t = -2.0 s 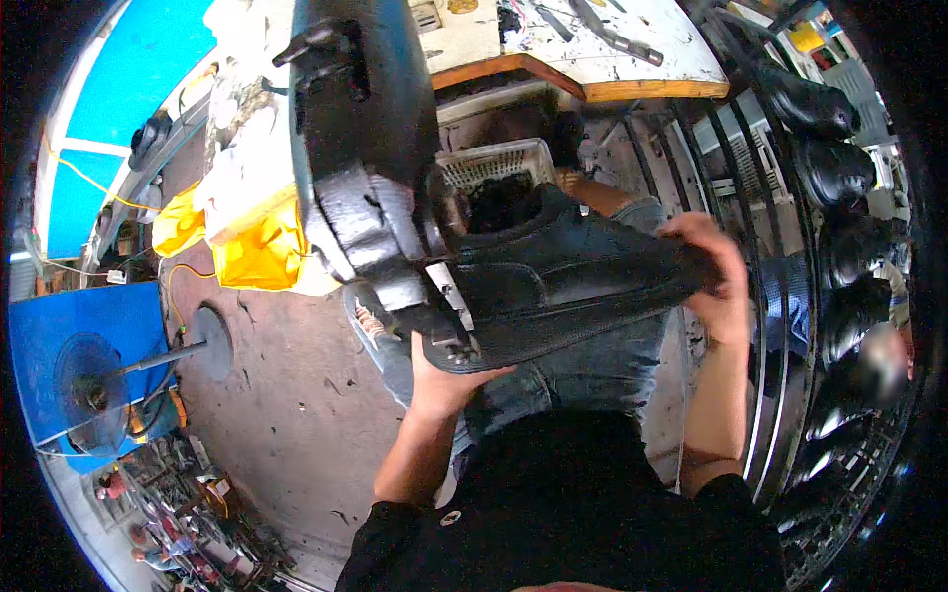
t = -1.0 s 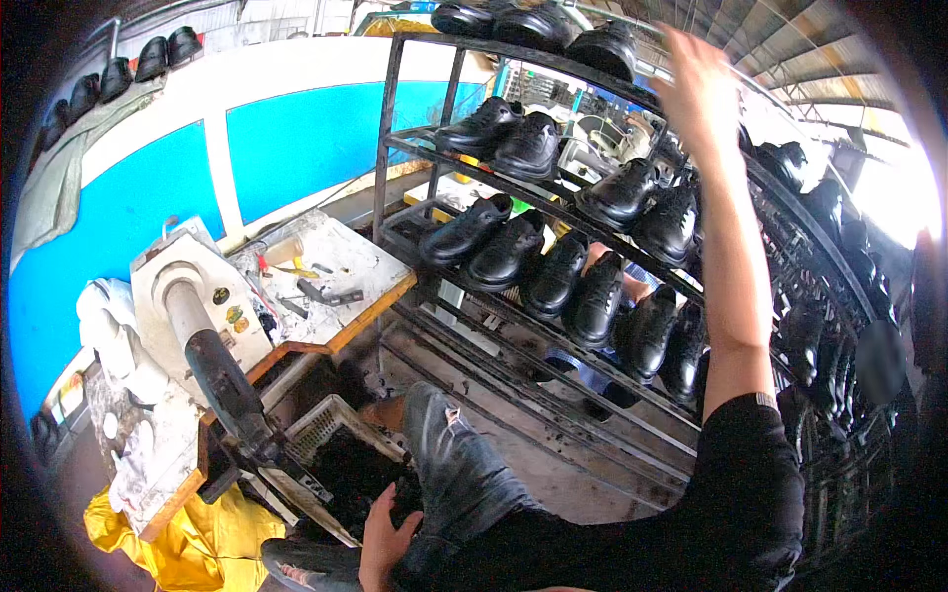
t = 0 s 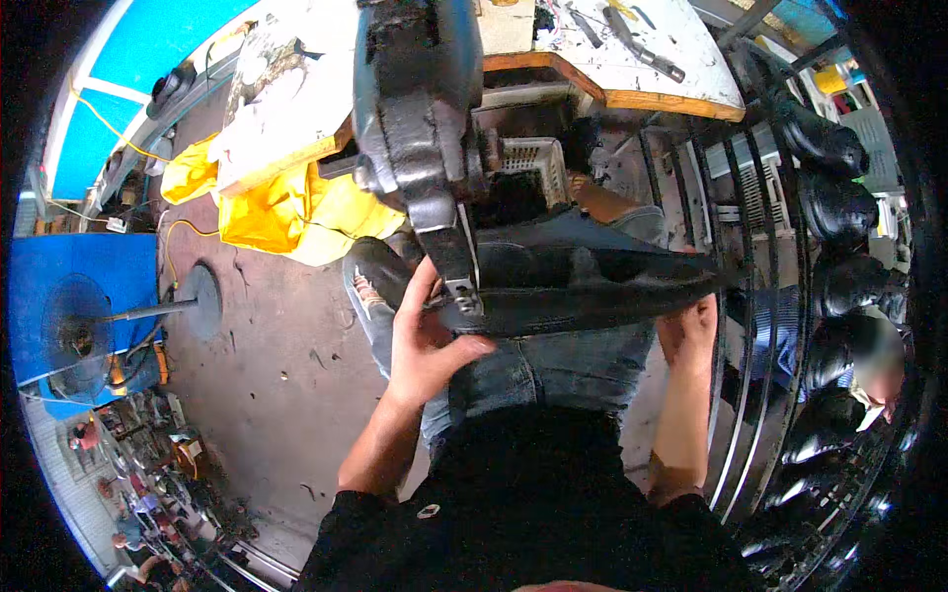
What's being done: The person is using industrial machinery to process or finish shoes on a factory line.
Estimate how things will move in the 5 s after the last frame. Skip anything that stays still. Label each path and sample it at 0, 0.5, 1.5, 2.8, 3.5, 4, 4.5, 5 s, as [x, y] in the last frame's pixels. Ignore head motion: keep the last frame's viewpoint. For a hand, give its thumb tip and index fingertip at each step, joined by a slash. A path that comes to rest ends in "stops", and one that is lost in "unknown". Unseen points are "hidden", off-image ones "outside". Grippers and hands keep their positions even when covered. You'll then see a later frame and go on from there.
black leather shoe: [570, 277] [623, 283] [442, 268] [543, 270] [574, 261] [442, 284] [499, 293] [508, 272]
left hand: [494, 346]/[442, 249] [496, 344]/[450, 255] [380, 324]/[292, 258] [492, 337]/[463, 255] [421, 308]/[430, 259] [308, 317]/[314, 278] [471, 336]/[466, 241] [498, 346]/[443, 262]
right hand: [697, 303]/[691, 255] [753, 273]/[750, 257] [544, 308]/[569, 226] [585, 305]/[595, 213] [658, 325]/[701, 181] [542, 346]/[566, 219] [508, 341]/[499, 221] [537, 336]/[550, 249]

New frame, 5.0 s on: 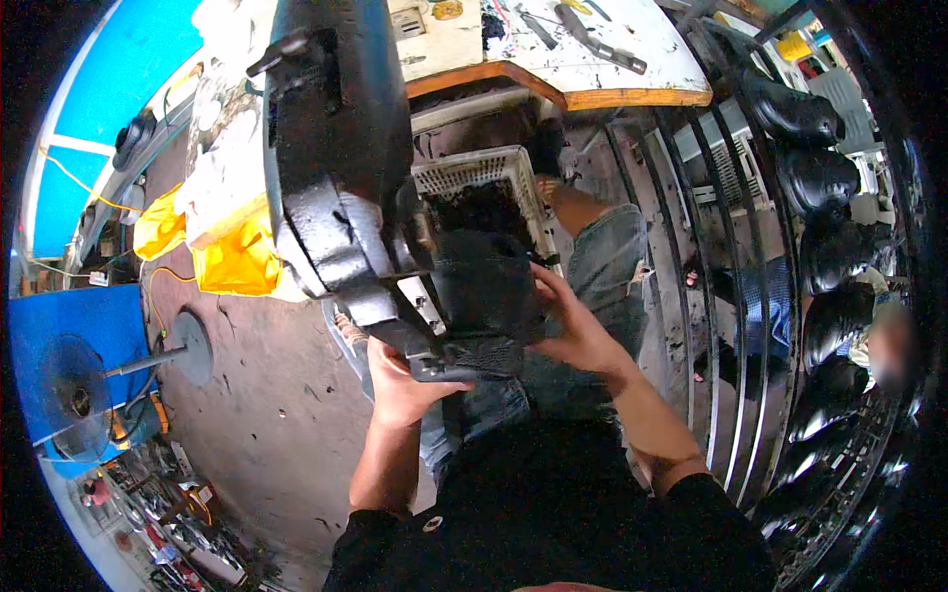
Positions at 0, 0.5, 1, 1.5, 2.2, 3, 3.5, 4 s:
black leather shoe: [486, 299] [493, 306] [503, 303] [566, 287] [546, 288] hidden hidden hidden
left hand: [484, 377]/[418, 300] [472, 370]/[418, 306] [488, 377]/[430, 302] [508, 349]/[480, 304] [496, 370]/[439, 294] [590, 389]/[617, 337] [565, 396]/[587, 360] [582, 401]/[605, 371]
right hand: [524, 357]/[527, 267] [582, 348]/[557, 278] [576, 355]/[570, 278] [683, 317]/[687, 247] [666, 319]/[661, 246] unknown

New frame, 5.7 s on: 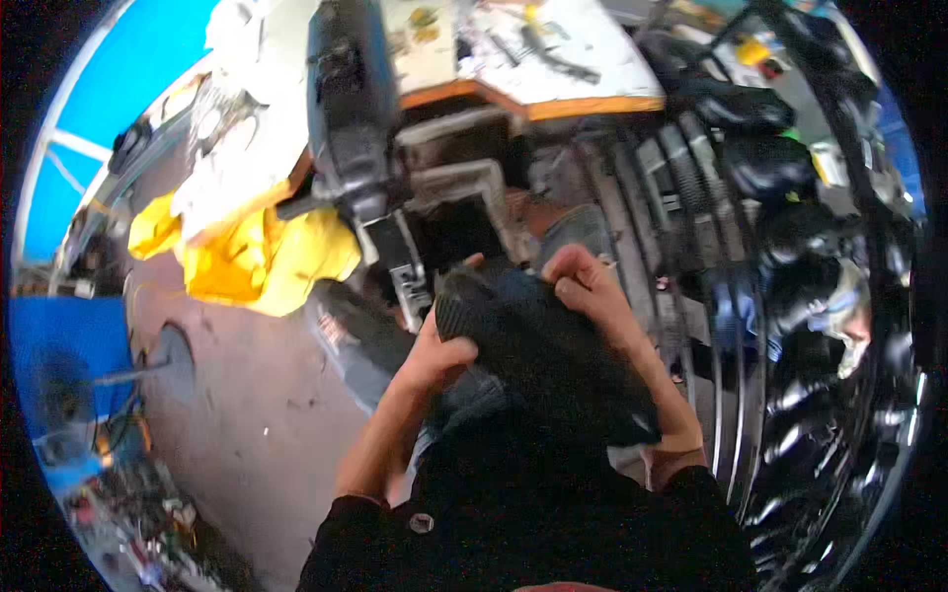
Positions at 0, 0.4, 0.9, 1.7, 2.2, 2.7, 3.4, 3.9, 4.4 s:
black leather shoe: [541, 348] [522, 291] [531, 277] [407, 286] [398, 294] [433, 299] [502, 269] [531, 231] [427, 285]
left hand: [486, 355]/[466, 268] [498, 354]/[417, 256] [479, 353]/[441, 299] [354, 349]/[307, 294] [413, 346]/[330, 260] [442, 338]/[412, 269] [435, 335]/[410, 273] [386, 331]/[381, 282] [320, 341]/[327, 306]
right hand: [563, 289]/[555, 278] [630, 293]/[620, 261] [653, 247]/[642, 209] [521, 309]/[527, 224] [450, 325]/[444, 250] [447, 337]/[439, 253] [570, 289]/[576, 204] [623, 264]/[618, 136] [541, 323]/[535, 190]

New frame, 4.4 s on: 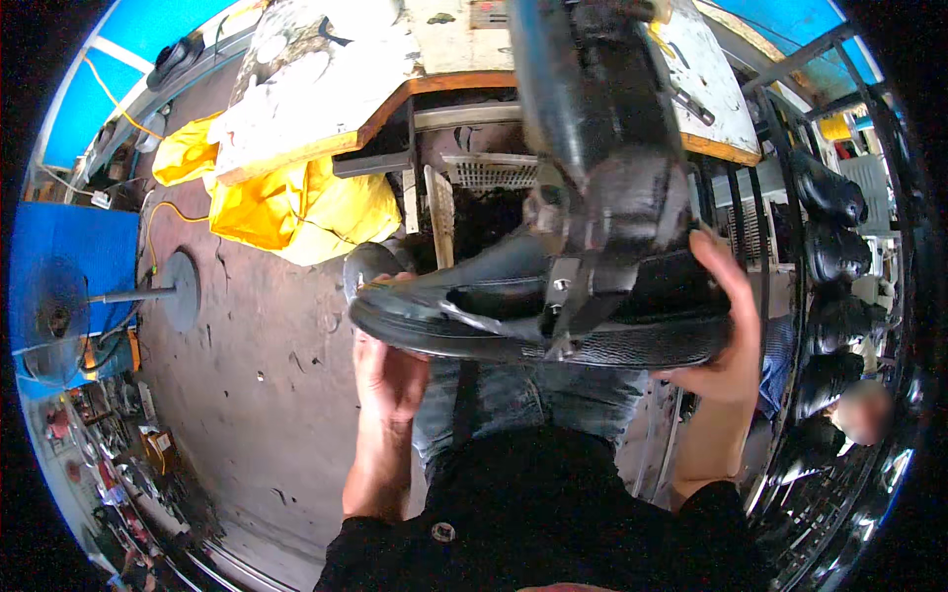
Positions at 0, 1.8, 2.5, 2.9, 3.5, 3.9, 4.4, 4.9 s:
black leather shoe: [533, 303] [628, 307] hidden hidden hidden hidden hidden hidden
black leather shoe: hidden hidden hidden hidden hidden [623, 317] [654, 307] [520, 296]
left hand: [375, 329]/[384, 284] [518, 320]/[512, 284] outside unknown
right hand: [641, 376]/[692, 246] [708, 394]/[742, 337] unknown

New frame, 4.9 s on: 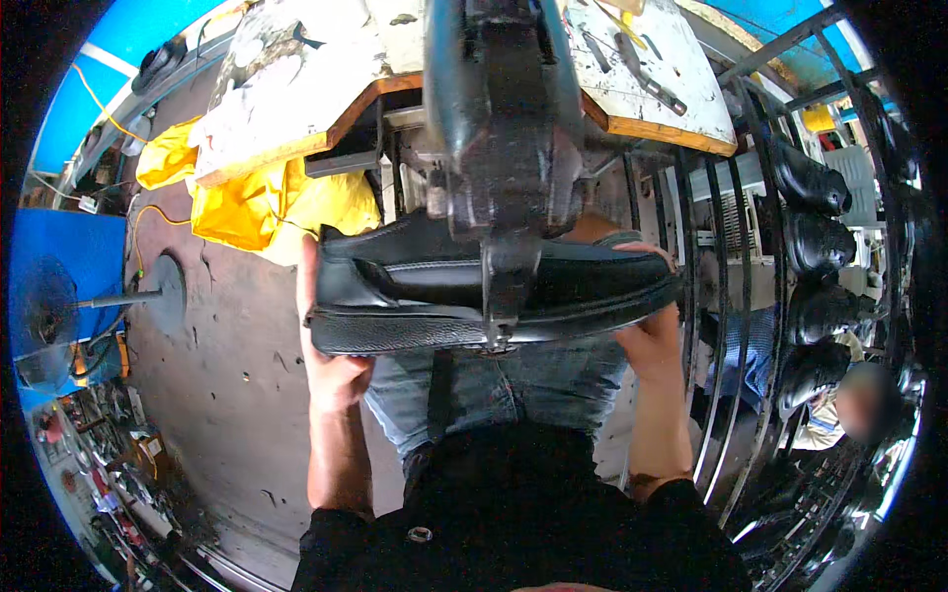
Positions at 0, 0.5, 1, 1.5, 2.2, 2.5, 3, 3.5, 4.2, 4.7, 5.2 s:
black leather shoe: [474, 289] [454, 281] [596, 311] [554, 281] [575, 272] [592, 267] [609, 263] [527, 287] [531, 312] [544, 292] [595, 299]
left hand: [365, 361]/[310, 243] [406, 366]/[276, 280] [486, 342]/[481, 261] [479, 346]/[446, 262] [493, 363]/[465, 272] [487, 348]/[467, 269] [423, 334]/[414, 278] [367, 323]/[372, 281] [465, 364]/[448, 263] [496, 377]/[451, 262] [516, 363]/[463, 265]
right hand: [595, 333]/[632, 244] [533, 333]/[565, 248] [504, 346]/[514, 264] [505, 352]/[528, 255] [513, 336]/[525, 243] [589, 324]/[602, 234] [667, 332]/[701, 211] [595, 372]/[648, 246] [495, 370]/[512, 239] [538, 372]/[552, 290] [658, 350]/[677, 282]

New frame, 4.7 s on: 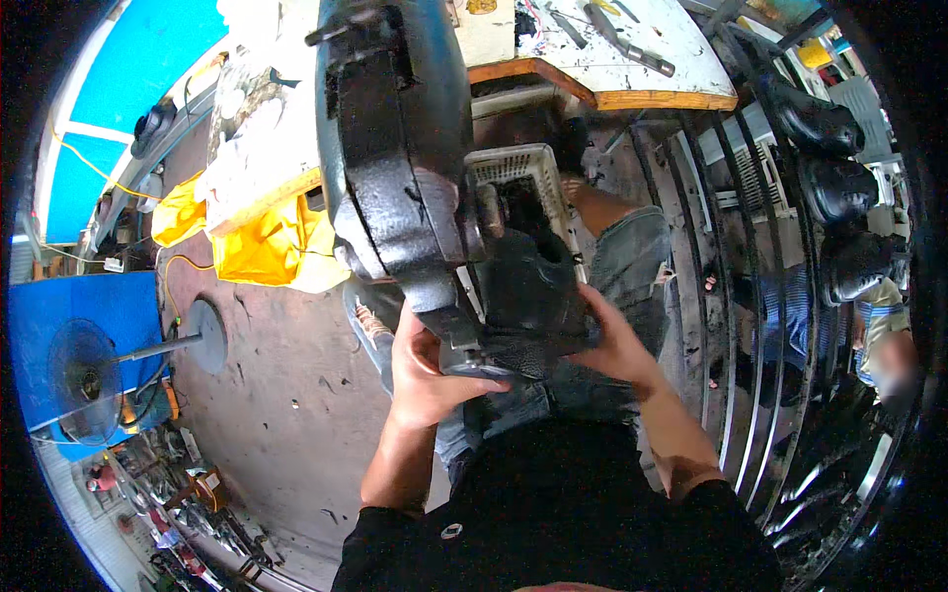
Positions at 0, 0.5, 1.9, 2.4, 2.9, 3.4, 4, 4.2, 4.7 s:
black leather shoe: [526, 303] [585, 298] [589, 282] [587, 297] [785, 456] [784, 566] hidden hidden hidden
left hand: [513, 384]/[451, 278] [535, 366]/[467, 277] [501, 367]/[449, 303] [433, 356]/[426, 308] [575, 407]/[562, 372] [678, 442]/[693, 349] [637, 442]/[674, 413] [628, 432]/[661, 404] [628, 430]/[661, 399]
right hand: [566, 369]/[569, 284] [683, 333]/[692, 259] [681, 316]/[713, 211] [697, 329]/[708, 187] [884, 376]/[866, 240] unknown

